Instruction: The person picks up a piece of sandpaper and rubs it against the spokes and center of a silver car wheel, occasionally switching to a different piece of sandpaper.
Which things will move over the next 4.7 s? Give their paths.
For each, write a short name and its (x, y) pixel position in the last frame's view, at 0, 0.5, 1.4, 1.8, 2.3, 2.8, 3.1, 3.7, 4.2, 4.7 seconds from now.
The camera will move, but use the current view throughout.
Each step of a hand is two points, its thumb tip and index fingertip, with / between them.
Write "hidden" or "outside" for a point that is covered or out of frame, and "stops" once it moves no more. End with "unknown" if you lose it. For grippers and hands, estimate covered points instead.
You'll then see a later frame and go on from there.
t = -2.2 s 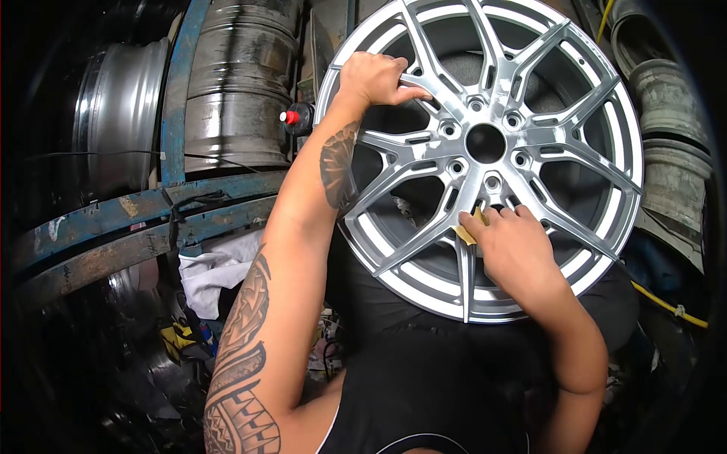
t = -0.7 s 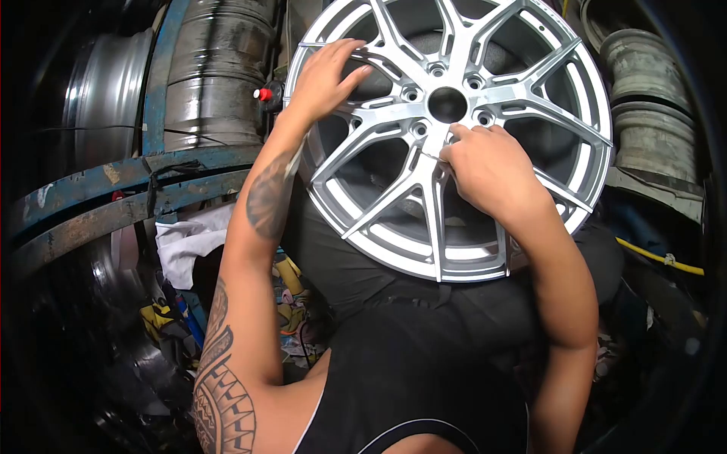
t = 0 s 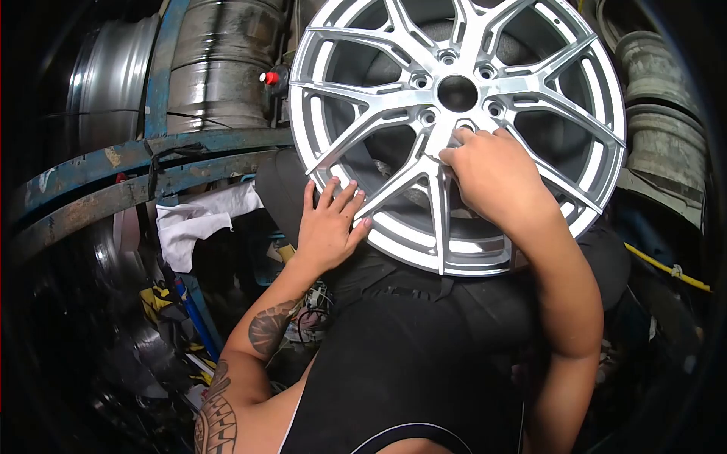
yellow and gray sandpaper piece: hidden (448, 163) (477, 119) (494, 103) (501, 103) (502, 108) (492, 98) (505, 108) (496, 105) (473, 120)
left hand: (364, 221)/(360, 194) (371, 264)/(351, 221) (448, 217)/(422, 163) (465, 241)/(450, 184) (434, 227)/(408, 173) (436, 240)/(414, 190) (413, 231)/(417, 212) (370, 68)/(369, 72) (366, 66)/(364, 70) (383, 42)/(377, 47)
right hand: (462, 164)/(463, 169) (461, 170)/(455, 162) (495, 137)/(499, 131) (505, 115)/(510, 111) (510, 117)/(523, 114) (502, 116)/(519, 122) (494, 112)/(513, 114) (495, 120)/(489, 128) (485, 111)/(483, 124) (463, 123)/(458, 132)

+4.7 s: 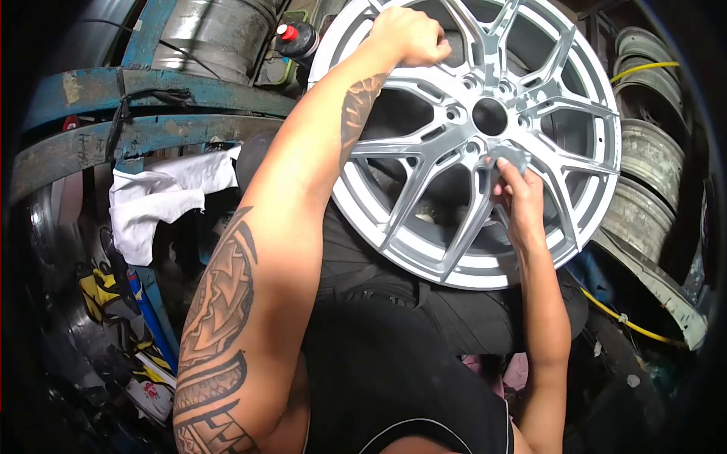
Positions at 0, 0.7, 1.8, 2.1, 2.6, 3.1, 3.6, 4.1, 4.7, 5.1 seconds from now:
yellow and gray sandpaper piece: (507, 159) (467, 181) (469, 161) (474, 156) (472, 164) (445, 154) (442, 153) (442, 158) (438, 153) (447, 148)
left hand: (440, 45)/(425, 44) (449, 94)/(449, 74) (455, 90)/(466, 69) (457, 85)/(465, 66) (458, 85)/(464, 66) (459, 86)/(465, 67) (457, 91)/(463, 72) (456, 90)/(462, 72) (456, 88)/(467, 70) (458, 93)/(467, 76)
right hand: (499, 159)/(486, 163) (469, 197)/(481, 190) (473, 168)/(445, 161) (471, 152)/(458, 157) (465, 157)/(452, 153) (448, 181)/(442, 158) (452, 175)/(437, 155) (461, 180)/(439, 150) (459, 169)/(433, 141) (451, 167)/(438, 149)

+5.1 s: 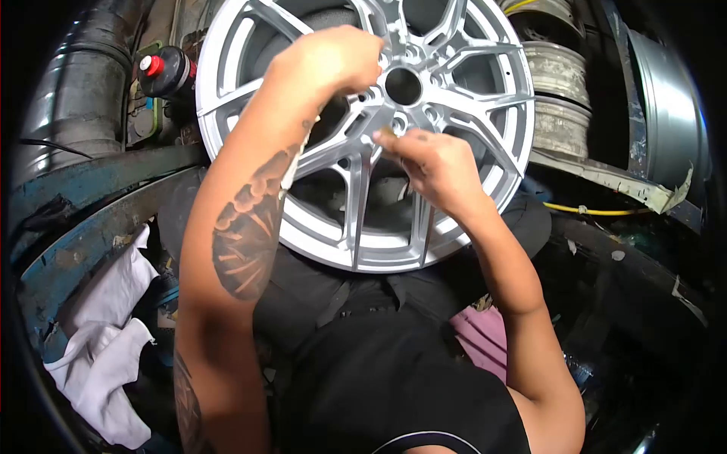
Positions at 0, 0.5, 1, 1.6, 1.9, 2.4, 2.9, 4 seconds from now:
silver alloy car wheel: (402, 86) (408, 85) (412, 85) (417, 85) (418, 84) (415, 82) stops
yellow and gray sandpaper piece: (385, 136) (365, 138) (411, 117) (497, 83) (478, 83) (375, 151) (369, 145) (378, 150)
left hand: (374, 73)/(374, 51) (370, 42)/(371, 24) (347, 44)/(345, 29) (367, 47)/(360, 35) stops
right hand: (396, 155)/(377, 141) (383, 156)/(361, 136) (426, 137)/(422, 118) (489, 106)/(494, 101) (481, 110)/(482, 90) (389, 178)/(371, 146) (397, 167)/(373, 146) (404, 170)/(379, 147)

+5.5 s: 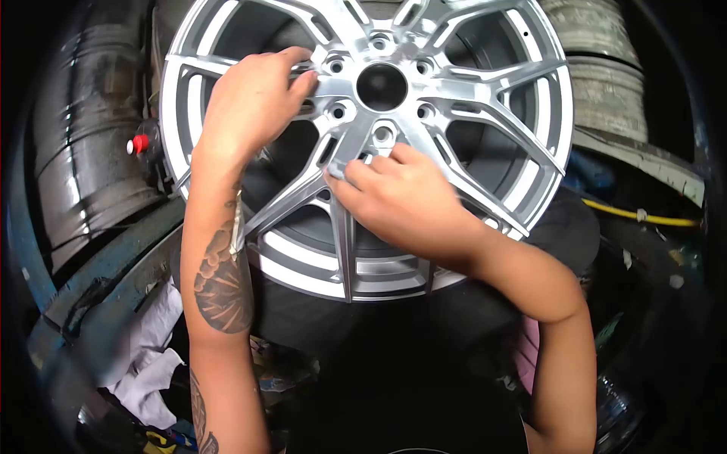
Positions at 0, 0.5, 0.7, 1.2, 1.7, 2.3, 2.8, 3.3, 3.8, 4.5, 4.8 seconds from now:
yellow and gray sandpaper piece: (338, 171) (451, 108) (527, 78) (516, 95) (501, 117) (439, 231) (397, 228) (364, 267) (361, 222) (345, 223) (349, 225)
left hand: (312, 75)/(304, 57) (316, 109)/(304, 96) (342, 164)/(329, 122) (243, 137)/(231, 115) (242, 124)/(243, 106) (267, 34)/(246, 16) (272, 56)/(259, 27) (289, 62)/(281, 30) (290, 86)/(273, 37) (288, 61)/(277, 24) (291, 59)/(277, 22)
right hand: (365, 199)/(334, 172) (465, 141)/(441, 114) (528, 101)/(520, 78) (519, 97)/(515, 105) (492, 126)/(489, 130) (440, 249)/(445, 238) (402, 247)/(410, 231) (369, 271)/(371, 251) (382, 237)/(361, 223) (365, 231)/(345, 219) (365, 231)/(348, 220)

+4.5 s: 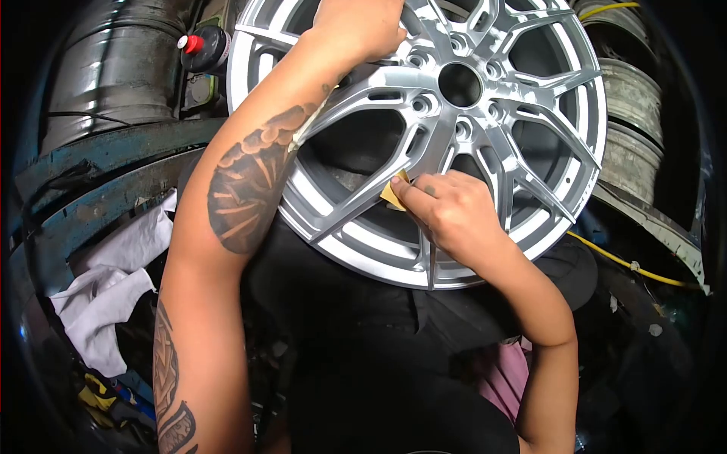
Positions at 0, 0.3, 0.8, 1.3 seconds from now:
yellow and gray sandpaper piece: (395, 191) (398, 194) (400, 196) (410, 181)
right hand: (412, 205)/(397, 186) (412, 204)/(400, 188) (420, 210)/(400, 185) (426, 199)/(409, 175)

